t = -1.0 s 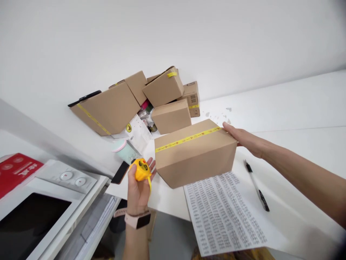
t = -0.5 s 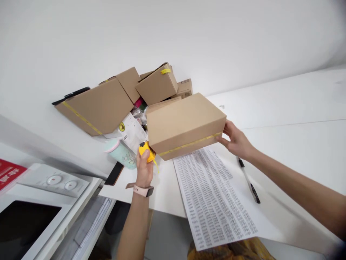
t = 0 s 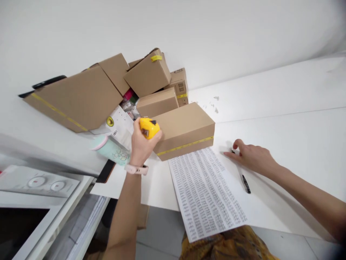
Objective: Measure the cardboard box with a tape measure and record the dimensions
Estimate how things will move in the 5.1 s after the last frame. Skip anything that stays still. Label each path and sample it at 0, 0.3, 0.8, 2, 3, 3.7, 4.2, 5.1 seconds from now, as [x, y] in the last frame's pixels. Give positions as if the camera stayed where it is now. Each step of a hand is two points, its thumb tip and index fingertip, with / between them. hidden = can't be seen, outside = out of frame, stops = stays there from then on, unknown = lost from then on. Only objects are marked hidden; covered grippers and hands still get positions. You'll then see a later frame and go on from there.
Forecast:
yellow tape measure: [149, 129] [166, 124] [176, 117] stops
black and clear pen: [242, 173] [258, 176] [265, 167] [265, 160] [264, 163] [263, 162] stops
left hand: [161, 133]/[148, 121] [174, 128]/[166, 119] [216, 195]/[213, 167] [225, 183]/[230, 172] stops
right hand: [227, 151]/[234, 150] [245, 153]/[238, 156] [235, 159]/[235, 172] [234, 160]/[242, 168] [235, 163]/[243, 170] stops

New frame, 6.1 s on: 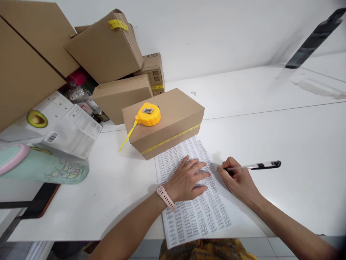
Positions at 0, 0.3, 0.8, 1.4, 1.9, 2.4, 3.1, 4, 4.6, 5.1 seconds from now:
black and clear pen: [249, 167] [249, 167] [248, 167] [249, 167] [248, 166] [250, 165] [249, 165] [249, 165] [237, 177] [229, 179]
left hand: [207, 187]/[210, 175] [207, 187]/[210, 176] [207, 188]/[210, 176] [207, 187]/[210, 176] [207, 188]/[210, 175] [207, 188]/[210, 176] [207, 187]/[210, 176] [207, 187]/[210, 176] [207, 188]/[210, 176] [184, 164]/[193, 160]
right hand: [217, 166]/[225, 173] [217, 167]/[226, 173] [217, 166]/[225, 173] [218, 165]/[226, 172] [217, 166]/[226, 173] [218, 166]/[227, 172] [218, 165]/[226, 172] [218, 166]/[228, 172] [229, 162]/[220, 160] [236, 162]/[219, 151]

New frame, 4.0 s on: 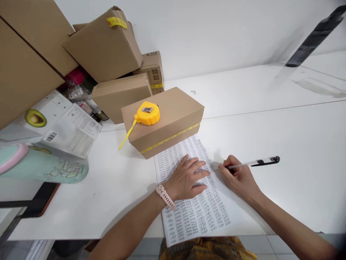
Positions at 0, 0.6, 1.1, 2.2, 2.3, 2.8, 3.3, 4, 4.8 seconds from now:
cardboard box with yellow tape stripe: [163, 122] [163, 122] [163, 122] [163, 122] [163, 122] [163, 122] [172, 130] [176, 141] [179, 137]
yellow tape measure: [148, 113] [148, 113] [148, 113] [176, 151] [175, 152] [114, 133] [109, 138] [102, 130] [114, 132]
black and clear pen: [248, 164] [237, 176] [236, 184] stops
left hand: [206, 186]/[209, 174] [206, 186]/[209, 175] [183, 163]/[192, 159] [175, 164]/[180, 132] [176, 165]/[178, 136] [98, 131]/[113, 124] [92, 131]/[113, 127] [87, 120]/[103, 119] [103, 122]/[120, 123]
right hand: [218, 164]/[227, 171] [228, 161]/[219, 158] [235, 161]/[218, 149] [225, 141]/[203, 152] [214, 134]/[194, 154] [208, 77]/[208, 86] [208, 92]/[215, 106] [215, 108]/[215, 121] [208, 111]/[213, 123]

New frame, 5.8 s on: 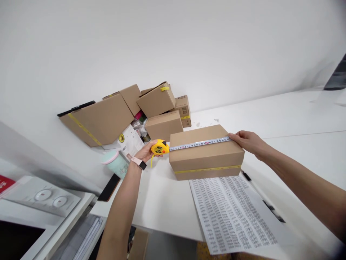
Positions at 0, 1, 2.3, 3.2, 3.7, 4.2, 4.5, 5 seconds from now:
cardboard box with yellow tape stripe: [205, 152] [205, 152] [205, 152] [205, 152] [189, 137] [200, 142] [197, 144] [197, 142]
yellow tape measure: [160, 149] [213, 167] [169, 197] [186, 157] [163, 157] [163, 153] [201, 168] [211, 155]
left hand: [158, 141]/[165, 141] [206, 152]/[214, 158] [169, 195]/[167, 179] [188, 151]/[189, 148] [163, 153]/[163, 151] [164, 145]/[165, 143] [202, 153]/[206, 155] [209, 138]/[212, 147]
right hand: [227, 133]/[233, 141] [201, 124]/[197, 127] [248, 135]/[238, 141] [213, 137]/[214, 135] [211, 143]/[205, 133] [219, 128]/[222, 123] [210, 125]/[204, 120] [193, 117]/[192, 119]

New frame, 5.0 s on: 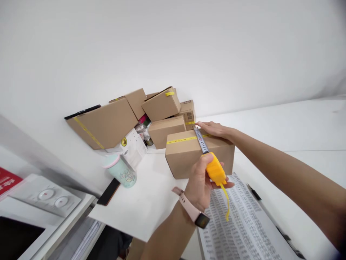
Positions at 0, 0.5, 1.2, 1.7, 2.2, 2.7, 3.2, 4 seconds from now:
yellow tape measure: [215, 170] [217, 179] [224, 196] [222, 201] [180, 138] stops
black and clear pen: [274, 221] [274, 221] [274, 221] [274, 221] [277, 215] [337, 218] [312, 208] [292, 208]
left hand: [213, 152]/[216, 160] [214, 166]/[221, 170] [237, 198]/[223, 179] [238, 218]/[206, 166] [185, 142]/[180, 127] [266, 255]/[254, 200] [257, 259]/[254, 206] [253, 259]/[259, 220]
right hand: [197, 125]/[196, 126] [196, 124]/[195, 132] [205, 117]/[204, 116] [239, 186]/[231, 185] [255, 196]/[261, 198] [291, 203]/[282, 205] [272, 202]/[280, 218] [258, 207]/[269, 219]

